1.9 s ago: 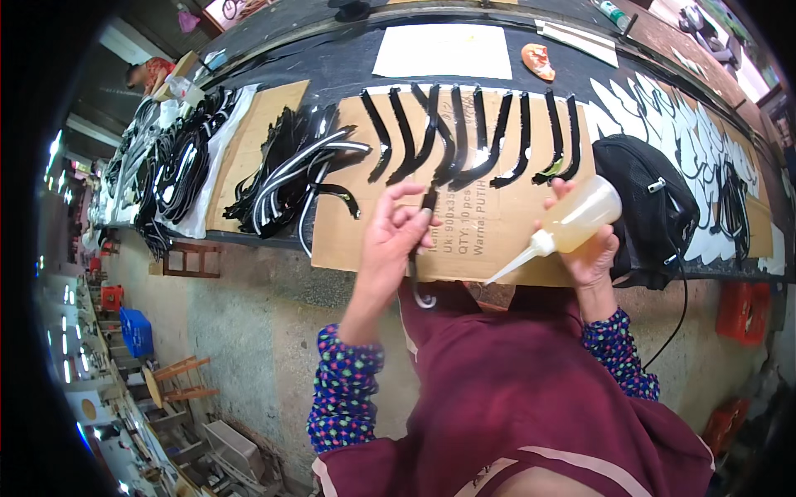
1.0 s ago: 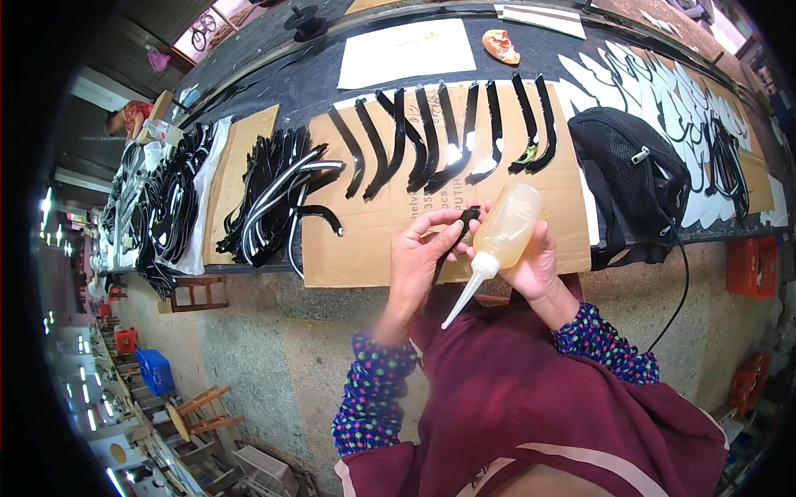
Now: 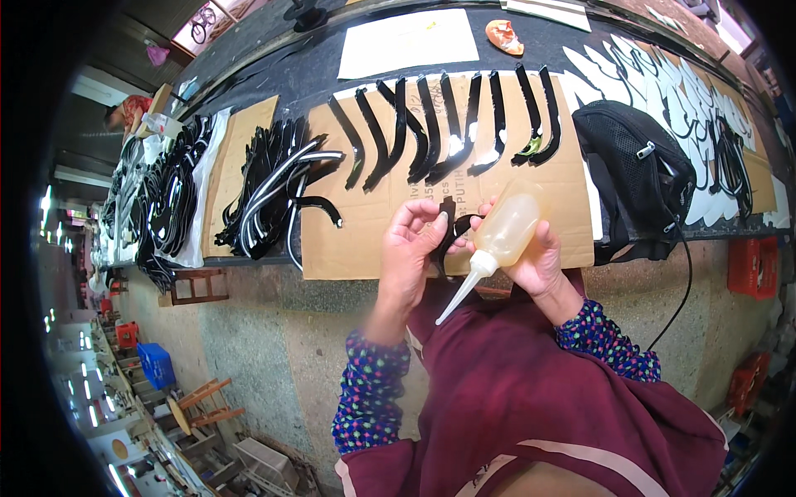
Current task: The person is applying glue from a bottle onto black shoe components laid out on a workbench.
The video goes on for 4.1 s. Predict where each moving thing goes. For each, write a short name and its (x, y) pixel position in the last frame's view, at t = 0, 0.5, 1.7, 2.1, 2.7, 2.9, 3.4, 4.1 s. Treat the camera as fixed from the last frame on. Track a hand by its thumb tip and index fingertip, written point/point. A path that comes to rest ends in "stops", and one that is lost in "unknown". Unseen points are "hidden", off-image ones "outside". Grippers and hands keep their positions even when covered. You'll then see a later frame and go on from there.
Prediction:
glue squeeze bottle: (505, 231) (543, 223) (614, 206) (600, 219) (599, 221) (599, 219) (595, 209) (591, 211)
curved black shoe strip: (455, 231) (465, 257) (458, 281) (456, 287) (455, 284) (454, 282) (463, 286) (464, 288)
curved black shoe strip: (444, 236) hidden (337, 239) stops
left hand: (446, 220)/(441, 210) (301, 200)/(304, 192) (448, 287)/(453, 294) (453, 293)/(458, 290) (446, 291)/(453, 290) (445, 289)/(452, 290) (450, 293)/(462, 289) (451, 294)/(461, 290)
right hand: (551, 221)/(492, 196) (585, 218)/(536, 190) (653, 242)/(618, 137) (650, 261)/(602, 146) (640, 259)/(599, 152) (643, 251)/(601, 151) (636, 239)/(596, 142) (631, 244)/(591, 139)

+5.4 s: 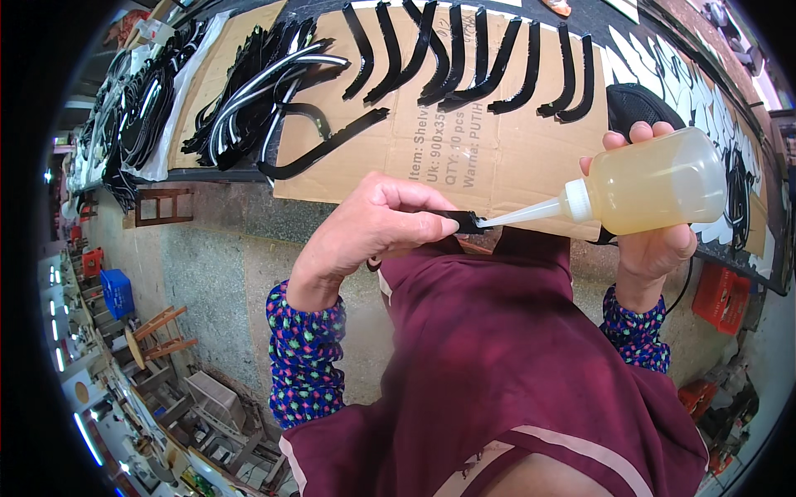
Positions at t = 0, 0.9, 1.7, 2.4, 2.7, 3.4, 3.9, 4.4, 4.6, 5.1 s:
glue squeeze bottle: (644, 185) (639, 192) (640, 188) (641, 183) (641, 186) (645, 184) (627, 188) (680, 199) (676, 194) (677, 193)
curved black shoe strip: (460, 221) (460, 221) (467, 236) (461, 230) (458, 227) (459, 227) (438, 192) (505, 129) (531, 102) (549, 74)
left hand: (447, 228)/(454, 226) (443, 225)/(451, 222) (454, 239)/(461, 237) (447, 233)/(455, 231) (444, 233)/(452, 230) (444, 229)/(451, 229) (416, 195)/(433, 189) (513, 81)/(516, 81) (543, 53)/(540, 50) (547, 61)/(542, 37)

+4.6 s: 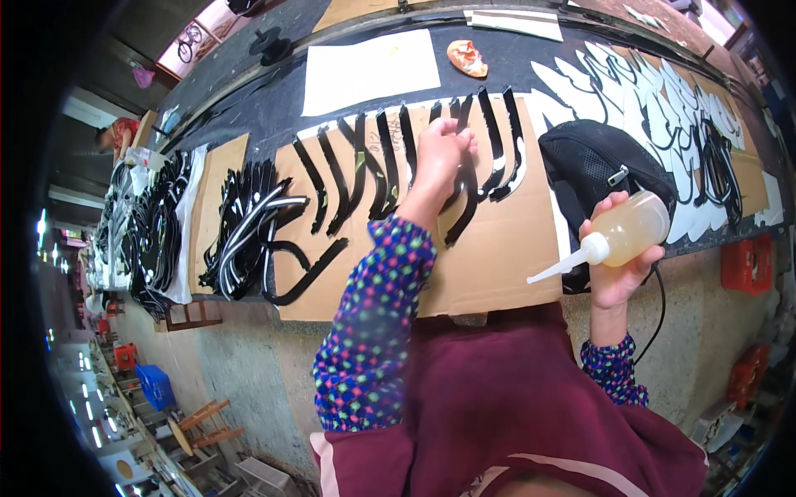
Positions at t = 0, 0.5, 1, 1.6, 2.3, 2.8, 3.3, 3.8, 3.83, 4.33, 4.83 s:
glue squeeze bottle: (624, 231) (628, 227) (604, 227) (588, 259) (552, 287) (556, 287) (548, 281) (555, 278) (555, 276) (543, 268) (540, 266)
curved black shoe strip: (470, 186) (479, 153) (477, 166) stops
curved black shoe strip: (312, 273) (312, 273) (297, 294) (395, 330) (409, 354) (408, 349) (413, 347) (412, 342) (412, 343) (418, 345) (418, 346)
left hand: (468, 133)/(467, 128) (475, 139)/(463, 116) (343, 251)/(326, 250) (382, 337)/(387, 320) (396, 365)/(406, 344) (391, 357)/(404, 341) (396, 353)/(407, 337) (395, 347)/(406, 334) (396, 347)/(407, 334) (400, 354)/(411, 334) (402, 354)/(412, 333)
right hand: (661, 256)/(630, 194) (665, 252)/(627, 190) (647, 248)/(606, 192) (633, 296)/(593, 196) (587, 335)/(556, 210) (586, 330)/(558, 213) (580, 324)/(552, 206) (591, 318)/(551, 209) (592, 315)/(551, 206) (581, 304)/(541, 197) (577, 304)/(541, 198)

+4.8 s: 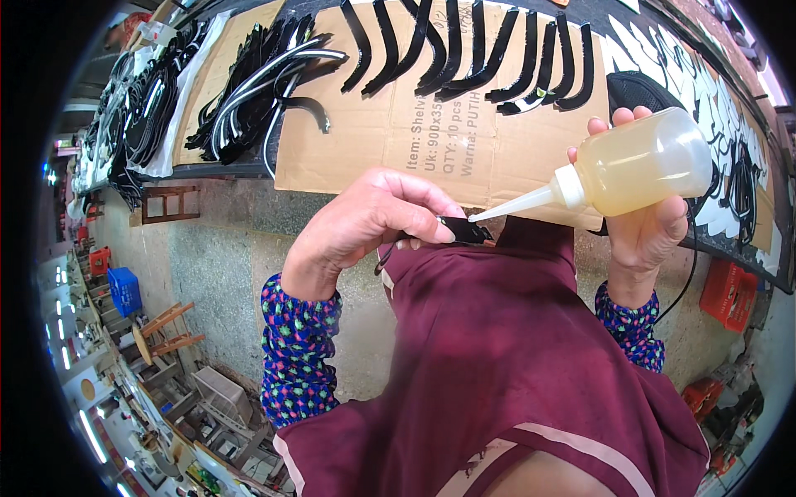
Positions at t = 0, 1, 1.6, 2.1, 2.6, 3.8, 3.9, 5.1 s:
glue squeeze bottle: (633, 165) (634, 168) (634, 170) (633, 172) hidden (620, 181) (622, 180) (621, 170)
curved black shoe strip: (464, 230) hidden (462, 229) (460, 226) (458, 225) (457, 228) (457, 229) (443, 242)

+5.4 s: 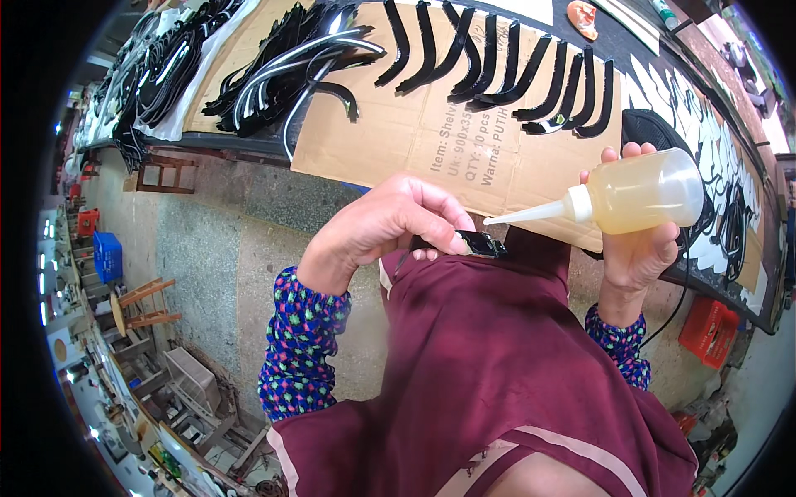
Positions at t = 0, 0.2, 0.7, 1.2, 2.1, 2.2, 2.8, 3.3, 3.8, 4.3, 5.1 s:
glue squeeze bottle: (637, 194) (638, 194) (633, 194) (674, 202) (694, 231) (693, 230) (664, 199) (643, 185) (609, 180) (599, 183) (681, 224)
curved black shoe strip: (478, 244) (475, 240) (472, 227) (478, 126) (640, 196) (603, 162) stops
curved black shoe strip with white stripe: (341, 92) (341, 92) (341, 92) (341, 92) (341, 92) (341, 92) (341, 92) (341, 92) (349, 122) (360, 157) (453, 198)
bunch of white-striped black strips: (281, 65) (281, 65) (281, 65) (281, 65) (281, 65) (281, 65) (281, 73) (279, 80) (290, 104) (297, 102) (297, 102)
left hand: (456, 242)/(466, 232) (454, 241)/(461, 232) (452, 231)/(456, 220) (459, 130)/(458, 129) (610, 163)/(611, 141) (600, 157)/(601, 132) (329, 60)/(323, 50) (328, 86)/(333, 74) (316, 117)/(315, 121) (352, 142)/(381, 150) (464, 210)/(473, 182)

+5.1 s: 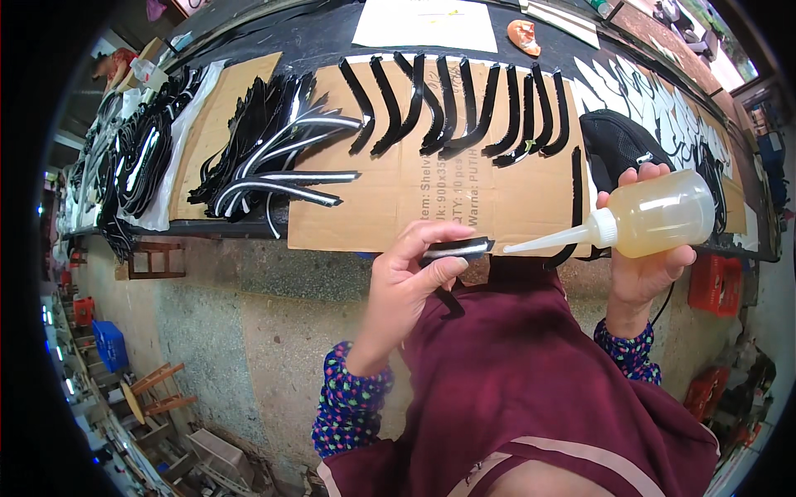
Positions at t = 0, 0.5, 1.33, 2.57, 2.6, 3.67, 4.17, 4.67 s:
glue squeeze bottle: (653, 215) (654, 217) (626, 215) (626, 209) (626, 209) (624, 212) stops
curved black shoe strip with white stripe: (448, 250) (479, 248) (473, 275) (484, 273) (484, 274) (473, 274) (466, 270) (466, 268)
left hand: (460, 259)/(462, 231) (469, 259)/(487, 267) (467, 283)/(475, 292) (475, 280)/(480, 289) (474, 280)/(480, 289) (469, 280)/(475, 289) (464, 274)/(473, 284) (461, 273)/(469, 282)
right hand: (691, 257)/(661, 165) (694, 257)/(665, 165) (664, 249)/(627, 156) (666, 241)/(626, 153) (666, 242)/(626, 152) (660, 244)/(622, 151) stops

